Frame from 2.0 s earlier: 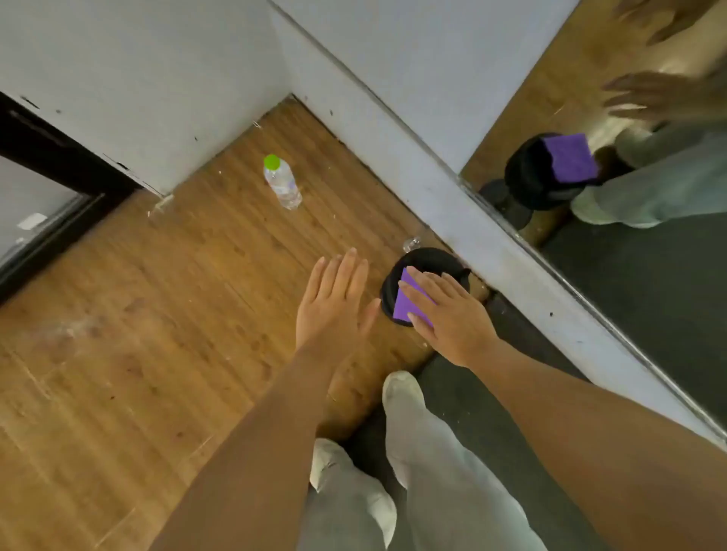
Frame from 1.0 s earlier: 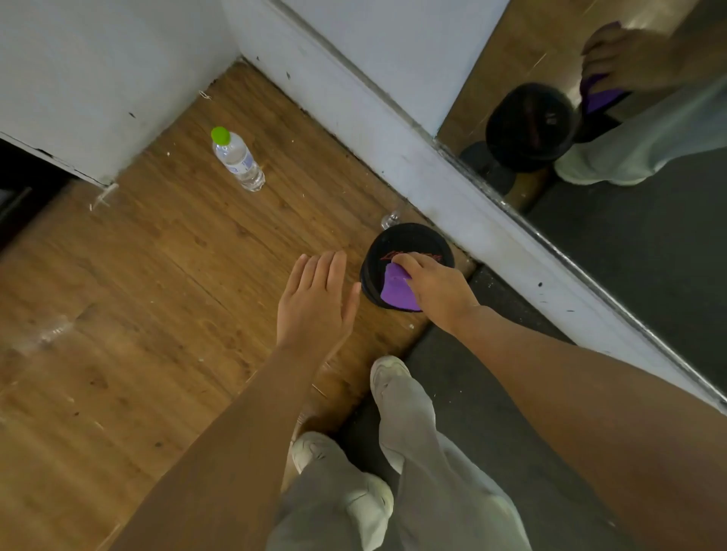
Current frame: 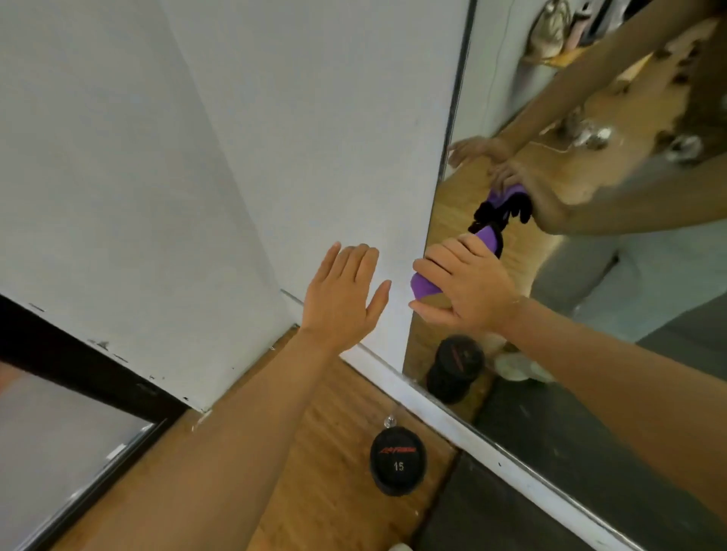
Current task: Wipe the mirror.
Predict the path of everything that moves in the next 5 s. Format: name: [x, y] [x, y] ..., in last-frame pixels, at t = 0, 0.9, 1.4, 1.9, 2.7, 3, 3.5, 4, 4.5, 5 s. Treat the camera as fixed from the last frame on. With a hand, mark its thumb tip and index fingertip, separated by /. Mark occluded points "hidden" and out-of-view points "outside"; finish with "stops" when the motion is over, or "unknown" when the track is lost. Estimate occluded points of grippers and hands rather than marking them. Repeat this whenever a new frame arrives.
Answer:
purple cloth: [454, 262] outside hidden hidden hidden hidden hidden hidden hidden hidden
left hand: [390, 274]/[369, 251] outside unknown
right hand: [411, 291]/[421, 266] outside unknown

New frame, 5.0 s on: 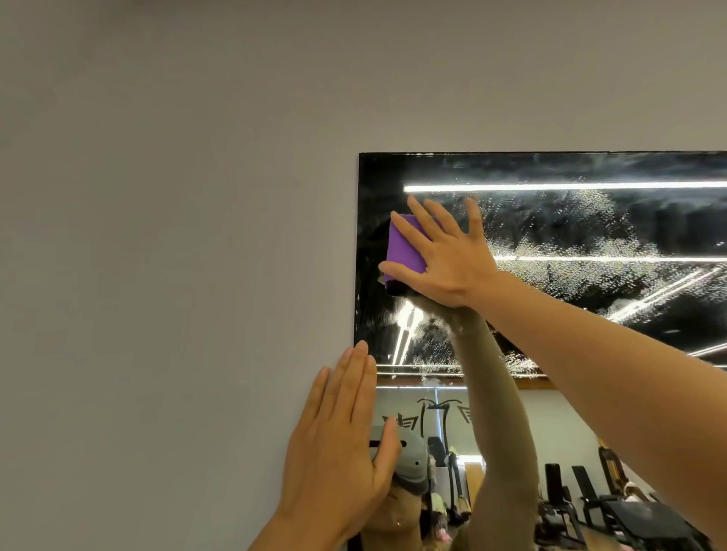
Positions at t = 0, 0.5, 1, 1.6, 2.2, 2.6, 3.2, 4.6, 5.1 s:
purple cloth: [420, 252] [428, 259] [413, 255] [426, 251] [492, 239] [482, 239] [540, 251] [500, 246] [635, 247]
left hand: [391, 418]/[368, 357] [389, 411]/[367, 356] [397, 404]/[366, 352] [401, 407]/[370, 351] [398, 408]/[368, 352] [393, 398]/[377, 357] [423, 380]/[385, 348] [457, 373]/[427, 330] [472, 369]/[430, 334]
right hand: [387, 260]/[392, 211] [433, 250]/[430, 250] [391, 265]/[382, 223] [392, 264]/[380, 227] [441, 236]/[463, 199] [438, 238]/[450, 201] [495, 239]/[500, 209] [464, 251]/[460, 212] [586, 237]/[596, 206]

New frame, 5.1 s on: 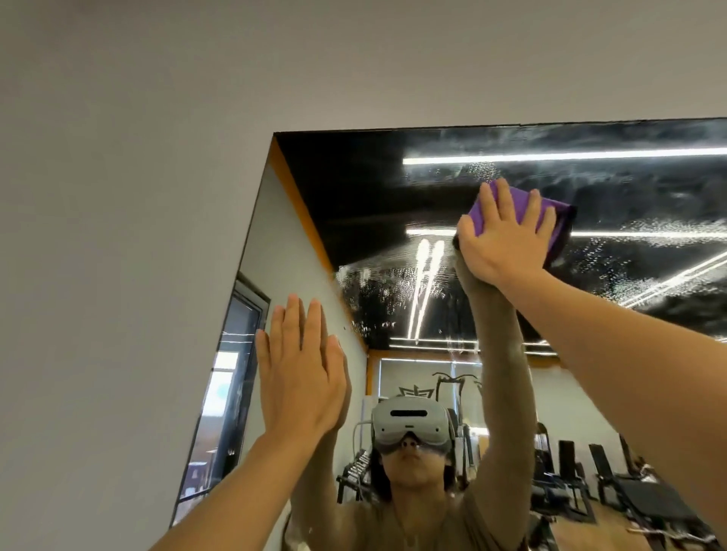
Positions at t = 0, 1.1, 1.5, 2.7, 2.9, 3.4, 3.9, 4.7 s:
purple cloth: [516, 224] [528, 224] [513, 212] [658, 216] [572, 211] [674, 211] [651, 220] [674, 250]
left hand: [329, 336]/[308, 305] [393, 329]/[368, 298] [425, 341]/[411, 295] [465, 314]/[417, 283] [485, 320]/[428, 282] [476, 321]/[447, 283] [494, 323]/[445, 282] [488, 324]/[442, 286]
right hand: [465, 215]/[487, 183] [489, 228]/[487, 190] [470, 207]/[477, 172] [603, 206]/[621, 172] [526, 208]/[540, 171] [617, 207]/[630, 171] [603, 224]/[600, 183] [629, 253]/[618, 210]

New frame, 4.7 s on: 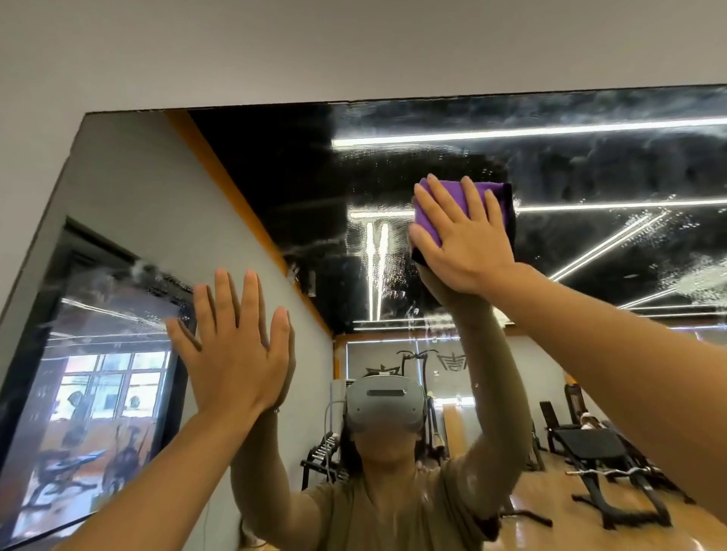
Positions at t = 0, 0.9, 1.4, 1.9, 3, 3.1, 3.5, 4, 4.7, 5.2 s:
purple cloth: [461, 222] [430, 238] [418, 265] [402, 286] [352, 296] [345, 267] [317, 305] [303, 264] [282, 304] [271, 235]
left hand: [277, 308]/[246, 271] [276, 315]/[249, 274] [277, 315]/[252, 277] [266, 325]/[249, 278] [221, 349]/[212, 292] [214, 349]/[206, 296] [197, 356]/[191, 301] [187, 358]/[183, 301] [174, 371]/[169, 315] [141, 372]/[143, 317]
right hand: [416, 227]/[421, 185] [381, 248]/[387, 201] [374, 265]/[373, 226] [352, 295]/[358, 253] [300, 313]/[309, 268] [294, 278]/[304, 235] [266, 319]/[278, 273] [254, 274]/[272, 230] [227, 319]/[243, 272] [222, 239]/[242, 200]

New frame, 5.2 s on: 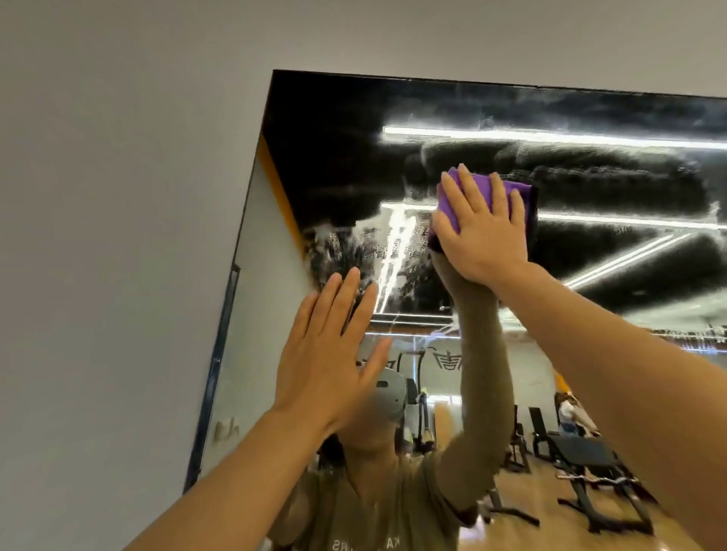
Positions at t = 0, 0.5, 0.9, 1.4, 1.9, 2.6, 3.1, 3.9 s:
purple cloth: [484, 211] [458, 239] [436, 285] [410, 219] [403, 205] [403, 222] [386, 214] [301, 258]
left hand: [387, 330]/[368, 279] [374, 335]/[361, 286] [362, 338]/[349, 291] [341, 338]/[335, 288] [333, 338]/[324, 288] [317, 343]/[299, 290] [309, 348]/[291, 292] [283, 365]/[263, 305]
right hand: [437, 211]/[446, 175] [415, 242]/[419, 200] [385, 295]/[390, 250] [365, 220]/[372, 182] [361, 208]/[363, 169] [361, 226]/[361, 186] [349, 221]/[344, 181] [273, 281]/[251, 243]

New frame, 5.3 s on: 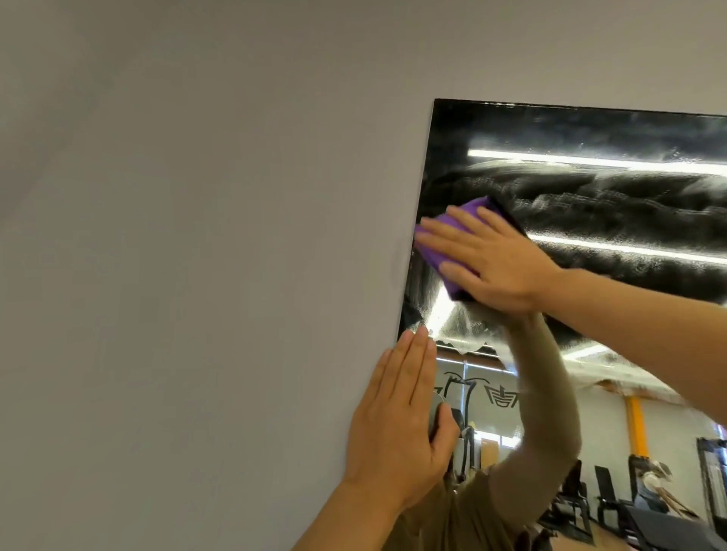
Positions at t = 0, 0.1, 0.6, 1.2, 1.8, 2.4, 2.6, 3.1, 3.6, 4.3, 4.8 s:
purple cloth: [469, 248] [476, 230] [548, 238] [577, 235] [529, 355] [469, 384] [467, 297] [466, 328] [495, 383] [534, 346] [579, 461]
left hand: [449, 404]/[430, 339] [449, 404]/[431, 338] [453, 401]/[434, 334] [450, 402]/[434, 333] [443, 403]/[413, 323] [428, 418]/[401, 305] [427, 415]/[397, 305] [423, 436]/[397, 304] [424, 420]/[417, 316] [442, 370]/[436, 311] [463, 359]/[446, 305]
right hand: [442, 262]/[418, 229] [443, 239]/[430, 202] [511, 248]/[498, 207] [535, 238]/[526, 198] [504, 394]/[464, 348] [451, 423]/[407, 385] [433, 315]/[415, 272] [443, 349]/[413, 312] [473, 417]/[435, 369] [510, 377]/[474, 331] [548, 519]/[503, 447]

